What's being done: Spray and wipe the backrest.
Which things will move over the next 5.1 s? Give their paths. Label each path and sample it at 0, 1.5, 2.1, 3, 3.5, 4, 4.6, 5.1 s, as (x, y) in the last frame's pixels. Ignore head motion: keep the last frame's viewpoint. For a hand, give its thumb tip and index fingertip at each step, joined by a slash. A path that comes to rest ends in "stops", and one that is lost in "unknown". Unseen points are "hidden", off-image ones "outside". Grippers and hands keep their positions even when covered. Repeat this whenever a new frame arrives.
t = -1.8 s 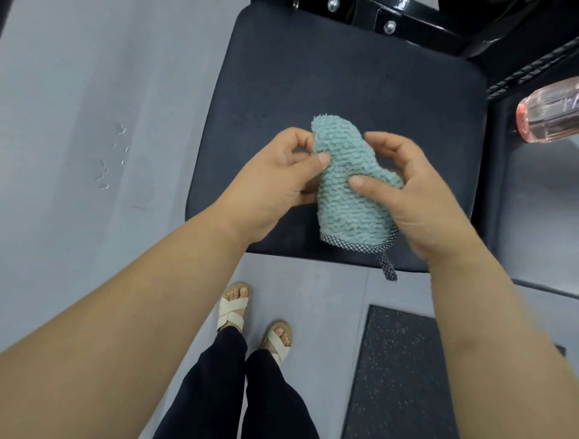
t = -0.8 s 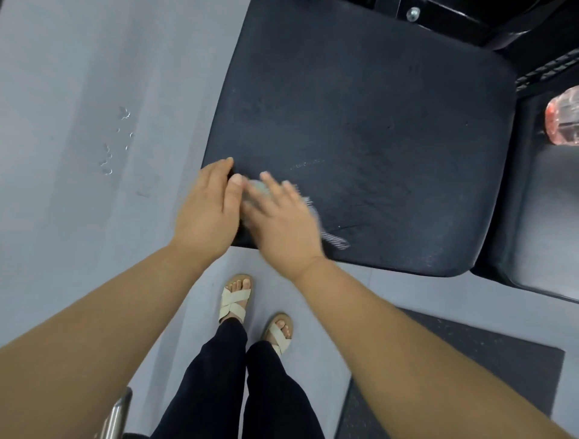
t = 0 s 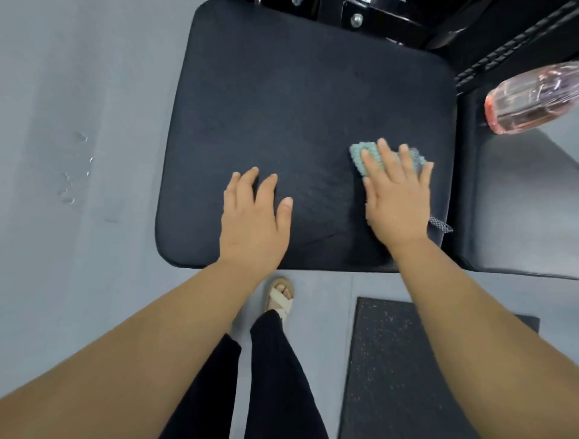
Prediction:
teal cleaning cloth: (380, 158) (425, 127) (414, 113) (350, 58) (286, 57) (194, 76) (220, 23) (178, 168)
left hand: (283, 195)/(269, 171) (340, 138)/(318, 127) (342, 144)/(316, 126) (212, 137)/(194, 108) (178, 126)/(172, 101) (155, 120)/(148, 110) (158, 132)/(171, 133) (133, 195)/(147, 198)
right hand: (369, 179)/(366, 156) (415, 146)/(406, 126) (399, 134)/(390, 108) (347, 82)/(333, 57) (288, 76)/(268, 60) (206, 106)/(176, 85) (220, 43)/(199, 21) (168, 207)/(154, 197)

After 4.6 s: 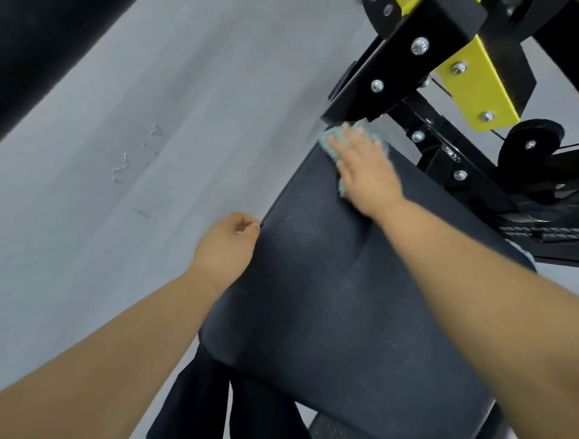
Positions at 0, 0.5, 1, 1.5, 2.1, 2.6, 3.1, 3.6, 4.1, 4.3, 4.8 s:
teal cleaning cloth: (348, 145) (250, 257) (288, 240) (407, 334) (301, 307) (352, 261) (374, 244) (363, 347) (381, 376) (446, 355) (525, 263)
left hand: (252, 223)/(261, 225) (200, 268)/(209, 270) (196, 297)/(204, 294) (259, 343)/(251, 319) (263, 349)/(259, 325) (234, 345)/(228, 312) (228, 332)/(208, 299) (261, 371)/(256, 340) (345, 428)/(339, 385) (393, 412)/(386, 375) (440, 347)/(427, 312)
right hand: (340, 161)/(330, 134) (226, 295)/(215, 272) (255, 266)/(252, 234) (392, 362)/(382, 329) (281, 344)/(267, 310) (310, 264)/(322, 231) (335, 244)/(355, 216) (340, 373)/(340, 337) (361, 405)/(359, 368) (427, 377)/(421, 345) (516, 274)/(528, 250)

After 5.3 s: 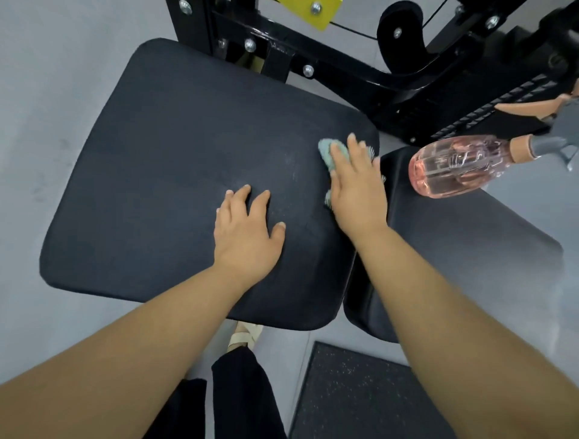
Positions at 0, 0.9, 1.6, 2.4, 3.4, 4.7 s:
teal cleaning cloth: (337, 156) (329, 272) (279, 276) (330, 257) (264, 241) (71, 248)
left hand: (279, 217)/(263, 185) (201, 295)/(191, 257) (59, 299)/(47, 258) (197, 293)/(197, 256) (106, 286)/(107, 259) (40, 259)/(57, 247)
right hand: (340, 172)/(337, 145) (310, 286)/(312, 256) (260, 295)/(261, 260) (327, 278)/(328, 244) (237, 255)/(239, 214) (103, 264)/(76, 246)

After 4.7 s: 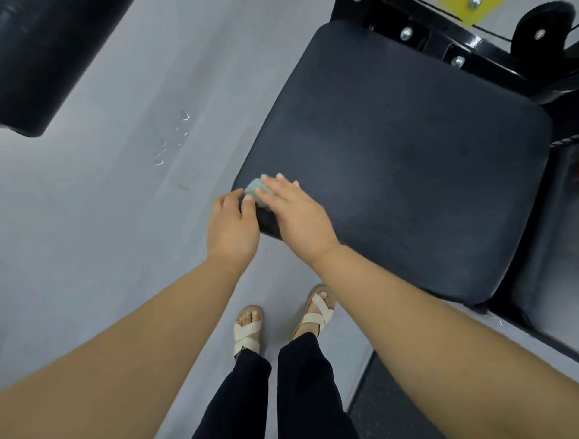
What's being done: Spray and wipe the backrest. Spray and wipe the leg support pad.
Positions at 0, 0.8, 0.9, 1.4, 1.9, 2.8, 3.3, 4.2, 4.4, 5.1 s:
teal cleaning cloth: (258, 192) (280, 120) (274, 139) (324, 194) (393, 175) (569, 229) (556, 214) (99, 140) (30, 118) outside
pink spray bottle: outside outside outside outside outside outside outside (138, 74) (44, 30) (81, 36)
left hand: (250, 194)/(247, 190) (217, 190)/(230, 190) (222, 190)/(236, 193) (251, 215)/(259, 206) (337, 220)/(339, 209) (570, 190)/outside (555, 177)/(566, 180) (103, 84)/(111, 95) (34, 64)/(38, 70) outside
right hand: (280, 211)/(261, 191) (299, 136)/(285, 117) (292, 155)/(277, 136) (342, 218)/(327, 201) (405, 197)/(391, 177) outside outside outside outside outside

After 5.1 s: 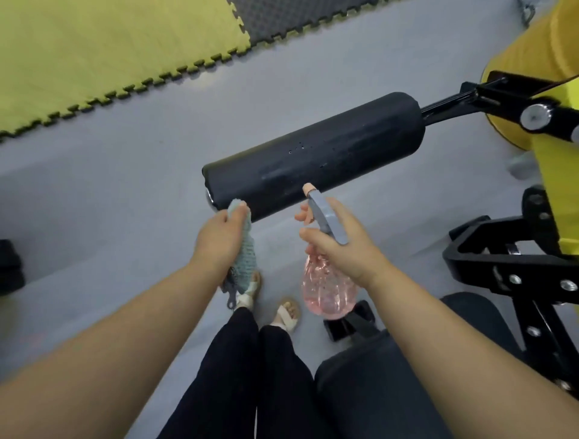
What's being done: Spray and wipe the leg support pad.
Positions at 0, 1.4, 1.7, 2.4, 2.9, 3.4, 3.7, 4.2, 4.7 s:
teal cleaning cloth: (242, 258) (200, 243) (244, 224) (246, 208) (191, 259) (188, 244) (250, 225) (245, 228) (245, 210)
pink spray bottle: (327, 272) (378, 217) (314, 251) (404, 217) (308, 244) (367, 216) (375, 205) (296, 237) (365, 212)
black cylindrical leg roller pad: (314, 156) (311, 166) (311, 165) (308, 164) (313, 165) (313, 166) (312, 167) (316, 168) (318, 167)
left hand: (241, 203)/(246, 223) (248, 226)/(245, 185) (240, 228)/(233, 186) (240, 213)/(226, 176) (239, 237)/(236, 197) (237, 225)/(243, 184) (247, 229)/(244, 186) (237, 232)/(237, 186) (240, 213)/(233, 167)
right hand: (300, 227)/(299, 205) (374, 151)/(370, 164) (287, 188)/(289, 197) (399, 155)/(397, 166) (282, 184)/(285, 192) (365, 155)/(367, 163) (373, 144)/(371, 157) (281, 182)/(284, 189) (367, 155)/(364, 165)

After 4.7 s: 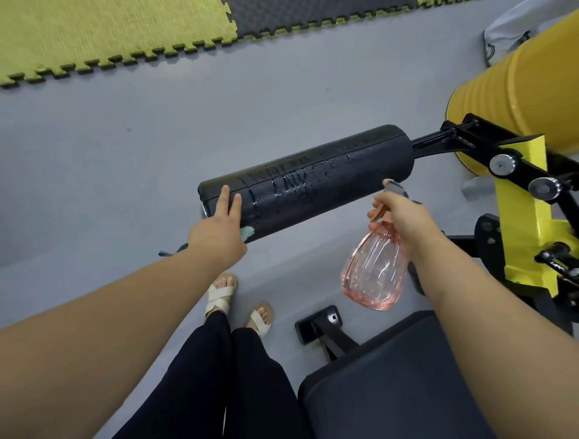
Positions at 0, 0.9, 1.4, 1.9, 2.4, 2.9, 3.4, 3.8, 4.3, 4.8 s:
teal cleaning cloth: (246, 234) (243, 239) (329, 289) (455, 303) (452, 350) (427, 353) (432, 346) (428, 309) (363, 235) (319, 217)
pink spray bottle: (376, 258) (321, 266) (366, 254) (431, 302) (455, 358) (476, 384) (485, 388) stops
black cylindrical leg roller pad: (308, 183) (307, 183) (297, 175) stops
left hand: (240, 237)/(235, 189) (243, 243)/(245, 211) (385, 303)/(376, 235) (467, 336)/(476, 288) (494, 357)/(487, 335) (456, 349)/(443, 335) (461, 336)/(450, 325) (453, 284)/(437, 289) (351, 219)/(358, 217) (317, 211)/(310, 204)
right hand: (374, 197)/(370, 205) (320, 197)/(321, 203) (433, 201)/(419, 206) (473, 298)/(481, 296) (508, 361)/(510, 366) (509, 372)/(523, 399) (510, 375)/(524, 402) (437, 299)/(437, 291) (376, 223)/(371, 229) (334, 202)/(336, 206)

